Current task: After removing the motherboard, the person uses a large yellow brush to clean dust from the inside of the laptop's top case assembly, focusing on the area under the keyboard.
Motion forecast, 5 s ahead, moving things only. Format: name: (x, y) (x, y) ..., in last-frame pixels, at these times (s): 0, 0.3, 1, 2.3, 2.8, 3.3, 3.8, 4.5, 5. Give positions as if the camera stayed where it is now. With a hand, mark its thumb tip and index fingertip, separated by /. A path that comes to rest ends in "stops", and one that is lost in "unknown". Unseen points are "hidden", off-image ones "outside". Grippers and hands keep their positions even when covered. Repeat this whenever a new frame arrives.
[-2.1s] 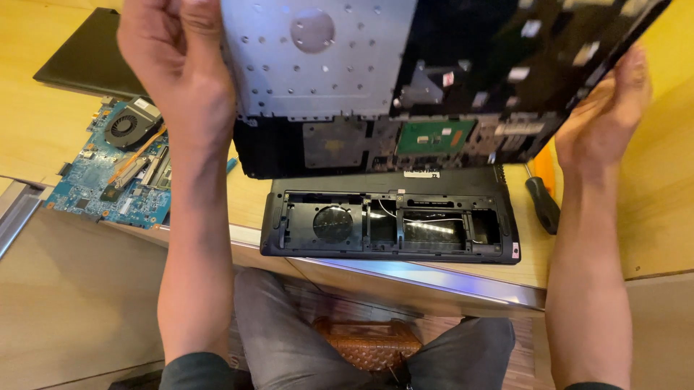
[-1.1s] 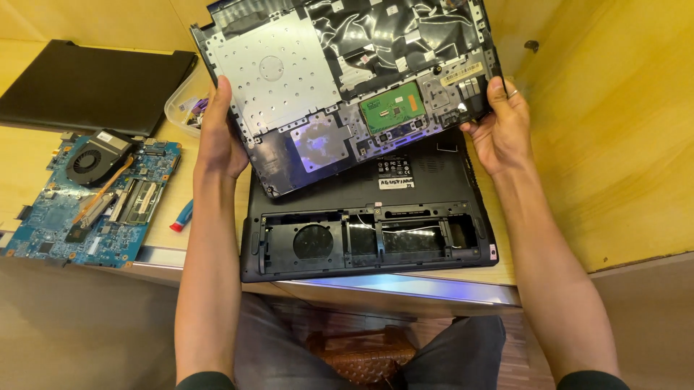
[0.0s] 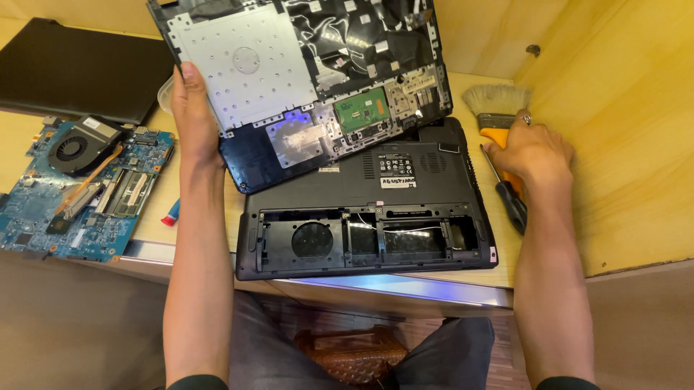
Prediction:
black laptop top case with silver plate: (314, 76) (316, 74) (317, 73) (317, 71) (325, 73) (325, 70) (325, 71) (330, 79) (328, 77)
large yellow-handled brush: (502, 132) (506, 101) (401, 125) (506, 93) (356, 142) (524, 74) (292, 93) outside outside
left hand: (187, 64)/(204, 47) (190, 64)/(211, 46) (193, 65)/(217, 51) (193, 64)/(219, 73) (195, 69)/(221, 53) (204, 70)/(230, 85) (197, 76)/(228, 79) (189, 78)/(228, 71) (173, 80)/(225, 107)
right hand: (485, 141)/(521, 128) (508, 120)/(524, 112) (418, 140)/(440, 119) (570, 73)/(592, 82) (422, 118)/(427, 115) (573, 72)/(592, 87) (346, 64)/(363, 61) outside outside

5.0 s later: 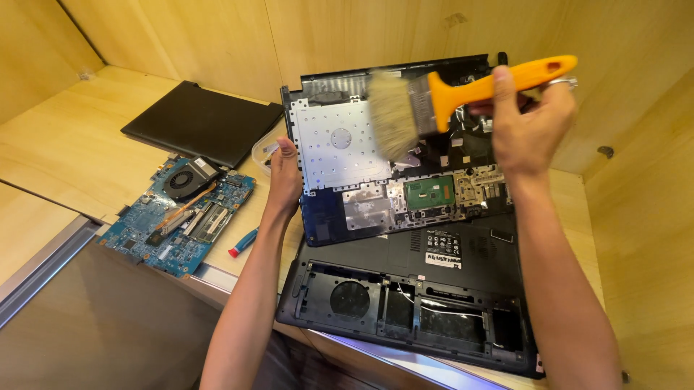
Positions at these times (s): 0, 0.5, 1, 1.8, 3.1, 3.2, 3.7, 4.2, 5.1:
black laptop top case with silver plate: (399, 149) (401, 148) (398, 149) (402, 153) (411, 154) stops
large yellow-handled brush: (447, 100) (480, 75) (453, 124) (482, 101) (370, 104) (333, 117) (527, 66) (356, 127) (576, 61)
left hand: (282, 139)/(311, 162) (283, 137)/(295, 164) (281, 138)/(292, 161) (286, 147)/(305, 165) (294, 148)/(334, 130) (296, 146)/(337, 128) (304, 150)/(317, 169) stops
right hand: (498, 69)/(507, 81) (528, 59)/(555, 70) (502, 77)/(515, 93) (522, 83)/(545, 98) (391, 151)/(407, 149) (374, 162)/(392, 160) (552, 75)/(576, 95) (395, 158)/(416, 154) (612, 63)/(636, 88)

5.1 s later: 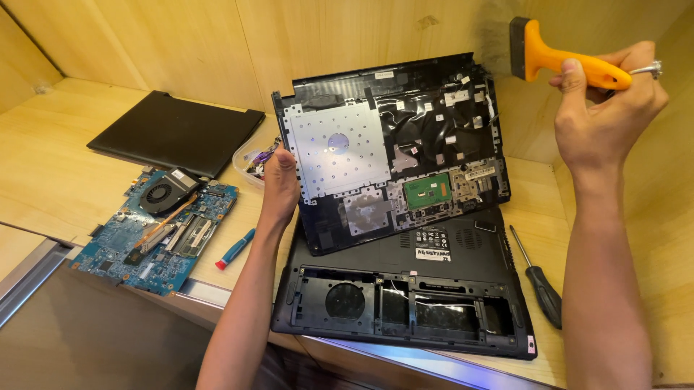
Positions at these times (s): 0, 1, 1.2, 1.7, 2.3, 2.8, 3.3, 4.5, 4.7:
black laptop top case with silver plate: (393, 149) (391, 153) (392, 153) (390, 151) (387, 147) (391, 147) (407, 159) (413, 184) (412, 184)
large yellow-handled brush: (538, 54) (555, 101) (563, 60) (400, 139) (364, 214) (395, 209) (481, 189) (513, 201) (565, 204)
left hand: (279, 154)/(292, 175) (278, 155)/(292, 172) (278, 156)/(284, 174) (277, 153)/(284, 174) (274, 157)/(305, 163) (300, 141)/(315, 136) (322, 153)/(332, 147) (334, 167)/(341, 166) (332, 166)/(341, 166)
right hand: (570, 54)/(594, 77) (601, 70)/(627, 78) (619, 45)/(642, 64) (406, 170)/(435, 186) (405, 217)/(429, 231) (443, 200)/(456, 206) (545, 159)/(544, 163) (584, 161)/(590, 173) (644, 167)/(657, 174)

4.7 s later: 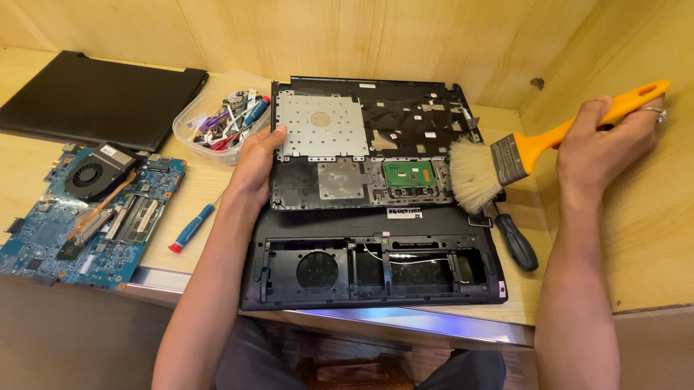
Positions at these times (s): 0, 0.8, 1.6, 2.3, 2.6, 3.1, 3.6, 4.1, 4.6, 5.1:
black laptop top case with silver plate: (375, 142) (378, 152) (377, 156) (377, 178) (379, 178) (379, 179) (380, 182) (387, 183) (383, 175) (384, 174)
large yellow-handled brush: (530, 149) (450, 147) (486, 123) (475, 157) (447, 163) (453, 190) (478, 193) (311, 191) (557, 176) (329, 179)
left hand: (285, 128)/(296, 127) (285, 140)/(272, 159) (273, 141)/(262, 148) (273, 154)/(262, 166) (284, 146)/(267, 160) (288, 140)/(269, 155) (279, 137)/(272, 157) stops
right hand: (608, 104)/(620, 111) (507, 104)/(510, 109) (542, 120)/(535, 126) (527, 123)/(521, 141) (508, 124)/(501, 138) (516, 153)/(500, 161) (507, 131)/(523, 121) (345, 121)/(342, 124) (645, 121)/(624, 126) (317, 138)/(325, 135)

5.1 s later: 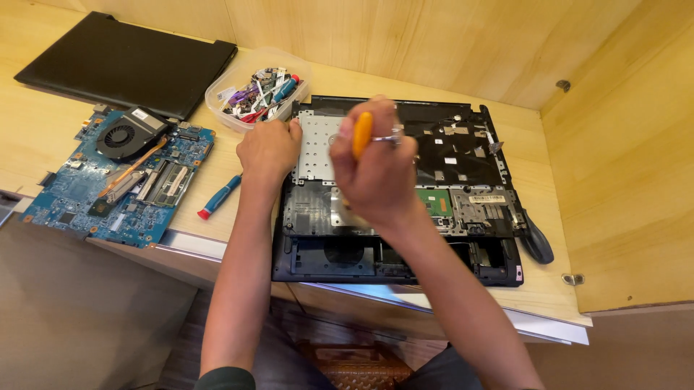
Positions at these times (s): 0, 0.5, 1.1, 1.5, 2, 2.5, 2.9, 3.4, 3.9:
large yellow-handled brush: (358, 163) (443, 161) (469, 136) (316, 123) (549, 147) (480, 114) (345, 125) (566, 135) (460, 120)
right hand: (351, 120)/(358, 117) (509, 97)/(499, 98) (516, 67)/(521, 63) (361, 48)/(360, 54) (649, 97)/(647, 101) (550, 49)/(556, 47) (393, 59)/(391, 63) (650, 70)/(653, 74) (452, 81)/(465, 74)

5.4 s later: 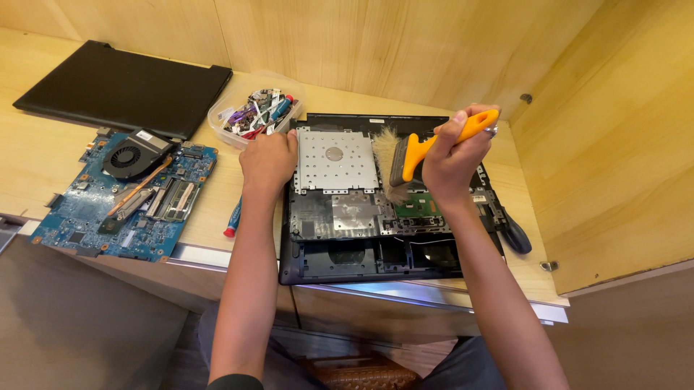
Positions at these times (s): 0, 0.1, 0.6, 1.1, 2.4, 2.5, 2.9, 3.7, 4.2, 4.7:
large yellow-handled brush: (415, 154) (414, 154) (412, 154) (413, 158) (473, 182) (445, 161) (349, 183) (487, 176) (329, 183) (474, 183)
left hand: (291, 133)/(285, 149) (291, 133)/(285, 149) (289, 136)/(282, 152) (290, 138)/(283, 153) (305, 139)/(285, 161) (306, 139)/(287, 159) (304, 138)/(287, 158) (302, 137)/(285, 159) (296, 138)/(287, 156) (293, 135)/(281, 162)
right hand: (466, 113)/(464, 117) (463, 112)/(461, 117) (453, 118)/(452, 124) (456, 119)/(453, 124) (497, 122)/(508, 116) (437, 126)/(451, 111) (379, 121)/(375, 123) (508, 117)/(515, 116) (339, 144)/(340, 147) (539, 139)/(541, 133)

